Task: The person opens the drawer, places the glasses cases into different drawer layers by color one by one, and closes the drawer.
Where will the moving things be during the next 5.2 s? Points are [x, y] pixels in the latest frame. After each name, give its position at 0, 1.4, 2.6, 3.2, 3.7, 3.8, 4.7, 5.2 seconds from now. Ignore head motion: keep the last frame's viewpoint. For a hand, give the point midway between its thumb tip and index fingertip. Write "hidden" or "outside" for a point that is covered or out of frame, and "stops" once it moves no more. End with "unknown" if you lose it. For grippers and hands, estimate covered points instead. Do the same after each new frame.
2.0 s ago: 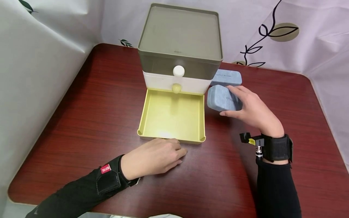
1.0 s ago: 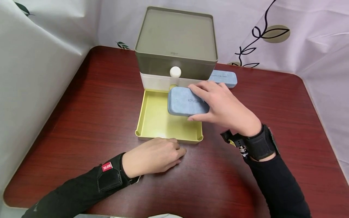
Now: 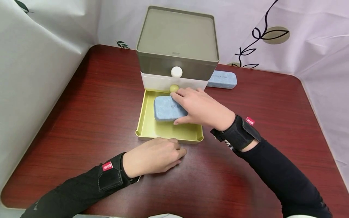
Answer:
light blue glasses case: [176, 108] [165, 113] [166, 110] stops
right hand: [171, 111] [160, 118] [161, 114] [161, 115] [164, 114] [166, 114] [167, 110] [167, 108]

